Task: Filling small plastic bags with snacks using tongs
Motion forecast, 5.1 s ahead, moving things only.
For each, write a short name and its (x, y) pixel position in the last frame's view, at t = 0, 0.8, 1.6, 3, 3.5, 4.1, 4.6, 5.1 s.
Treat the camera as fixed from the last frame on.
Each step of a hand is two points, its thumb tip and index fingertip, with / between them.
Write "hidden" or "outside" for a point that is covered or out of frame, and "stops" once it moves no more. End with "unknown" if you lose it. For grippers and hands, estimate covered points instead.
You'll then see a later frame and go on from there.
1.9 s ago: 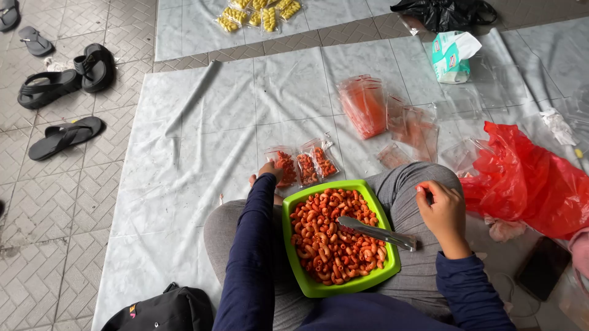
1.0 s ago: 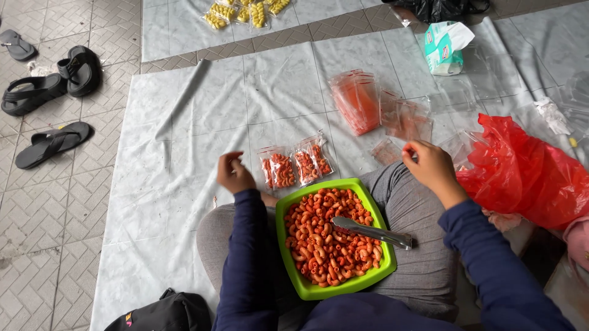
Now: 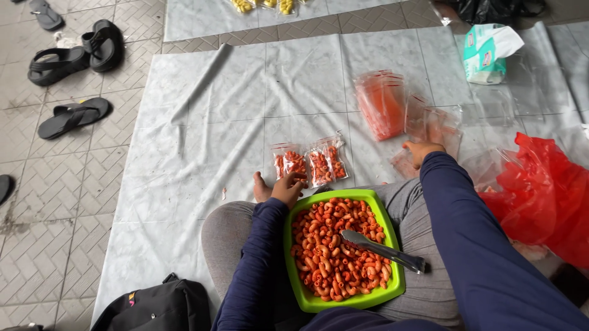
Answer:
small clear zip bag: (404, 164) (404, 164) (404, 164) (404, 164) (387, 160) (349, 126) (321, 156) (316, 159)
left hand: (304, 184)/(307, 177) (305, 184)/(308, 177) (305, 183)/(306, 176) (308, 185)/(307, 177) (307, 186)/(307, 178) (305, 182)/(305, 173) (305, 175)/(299, 163) (309, 176)/(296, 151)
right hand: (414, 170)/(404, 147) (411, 169)/(414, 166) (419, 182)/(429, 158) (398, 148)/(390, 136) (390, 147)/(383, 152) (370, 126)/(367, 122) (341, 144)/(340, 149) (331, 156)/(331, 156)

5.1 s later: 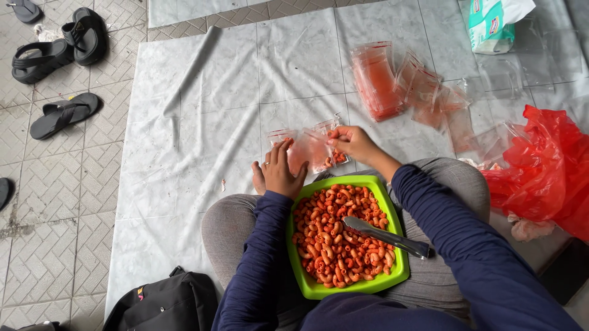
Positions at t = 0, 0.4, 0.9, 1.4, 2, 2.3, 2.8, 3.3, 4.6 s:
metal tongs: (387, 236) (387, 236) (387, 236) (387, 236) (387, 239) (386, 211) (344, 188) (328, 179) (328, 181)
small clear zip bag: (309, 150) (293, 162) (280, 163) (280, 189) (275, 223) (266, 241) (174, 288) (135, 286) (180, 315)
left hand: (307, 164)/(291, 140) (320, 178)/(289, 133) (309, 171)/(289, 139) (307, 165)/(287, 139) (306, 169)/(287, 143) (310, 173)/(292, 143) (324, 186)/(328, 161) (330, 190)/(325, 159) (313, 190)/(319, 155)
right hand: (329, 143)/(328, 142) (315, 167)/(314, 166) (337, 158)/(334, 151) (407, 281)/(406, 231) (408, 261)/(406, 248) (407, 231)/(404, 219) (352, 195)/(351, 190) (327, 173)/(326, 176) (313, 201)/(320, 169)

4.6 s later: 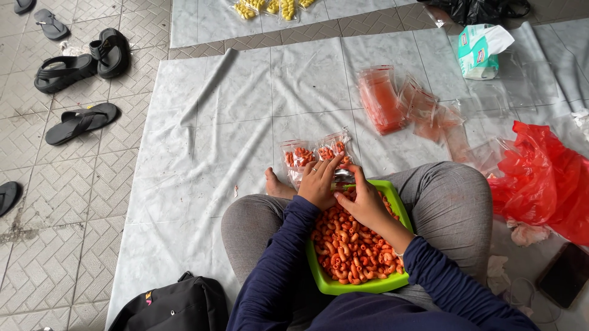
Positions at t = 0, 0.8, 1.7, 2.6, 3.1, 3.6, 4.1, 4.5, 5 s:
metal tongs: (344, 181) (359, 193) (448, 195) (389, 229) (417, 217) (448, 206) (403, 237) (457, 206) (412, 216)
small clear zip bag: (329, 175) (341, 190) (340, 228) (329, 217) (335, 220) (376, 240) (380, 241) (362, 232) (358, 234)
left hand: (333, 186)/(342, 151) (344, 212)/(313, 168) (346, 251)/(332, 213) (345, 236)/(335, 211) (350, 238)/(339, 212) (361, 261)/(362, 221) (368, 257)/(368, 221) (356, 252)/(349, 213) (352, 253)/(345, 214)
right hand: (333, 196)/(340, 167) (376, 194)/(382, 182) (491, 186)/(483, 183) (380, 241)/(379, 224) (415, 214)/(407, 208) (463, 195)/(444, 200) (396, 235)/(391, 224) (472, 196)/(459, 193) (400, 214)/(407, 211)

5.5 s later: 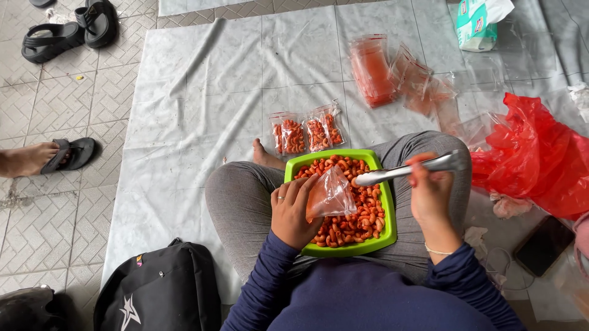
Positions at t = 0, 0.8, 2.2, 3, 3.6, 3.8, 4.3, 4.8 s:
metal tongs: (410, 170) (358, 201) (414, 168) (359, 196) (383, 171) (385, 168) (397, 183) (367, 193)
right hand: (413, 160)/(415, 164) (345, 209)/(347, 196) (428, 161)/(422, 160) (360, 202)/(353, 186) (380, 170)/(381, 165) (382, 168)/(383, 163) (409, 182)/(400, 175) (371, 196)/(357, 181)

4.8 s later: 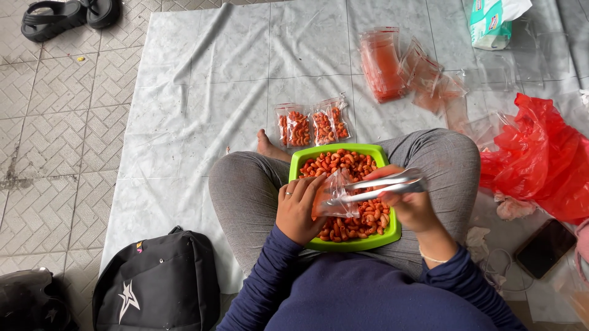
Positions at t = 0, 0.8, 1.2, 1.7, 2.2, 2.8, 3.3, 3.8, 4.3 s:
metal tongs: (377, 188) (375, 162) (406, 161) (399, 170) (357, 197) (414, 160) (389, 168) (388, 170) (403, 168)
small clear zip bag: (334, 197) (320, 192) (322, 190) (325, 191) (337, 200) (324, 196) stops
left hand: (329, 215)/(325, 175) (316, 212)/(309, 174) (316, 211)/(311, 172) (319, 211)/(314, 173) (334, 216)/(332, 178) (322, 215)/(317, 175) stops
right hand: (382, 191)/(368, 175) (371, 165)/(373, 158) (426, 155)/(411, 151) (417, 161)/(403, 158) (346, 201)/(341, 189) (430, 157)/(416, 145) (380, 172)/(382, 157) (380, 175)/(381, 162) (407, 171)/(403, 160)

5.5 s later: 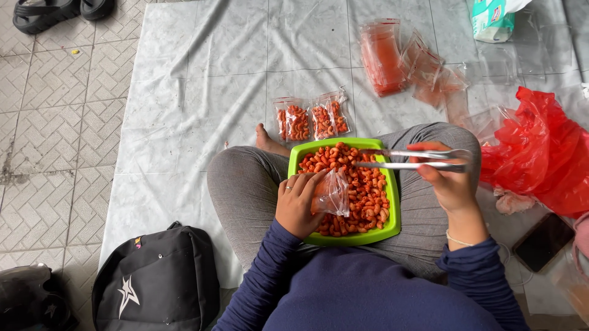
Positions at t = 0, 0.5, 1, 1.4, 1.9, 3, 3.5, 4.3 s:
metal tongs: (411, 160) (381, 157) (391, 166) (380, 164) (392, 168) (361, 194) (410, 162) (379, 168)
right hand: (417, 164)/(412, 145) (373, 164)/(375, 149) (380, 173)/(379, 158) (370, 169)/(368, 156) (389, 169)/(384, 157) (354, 209)/(346, 189) (406, 163)/(402, 148) (368, 171)/(371, 161)

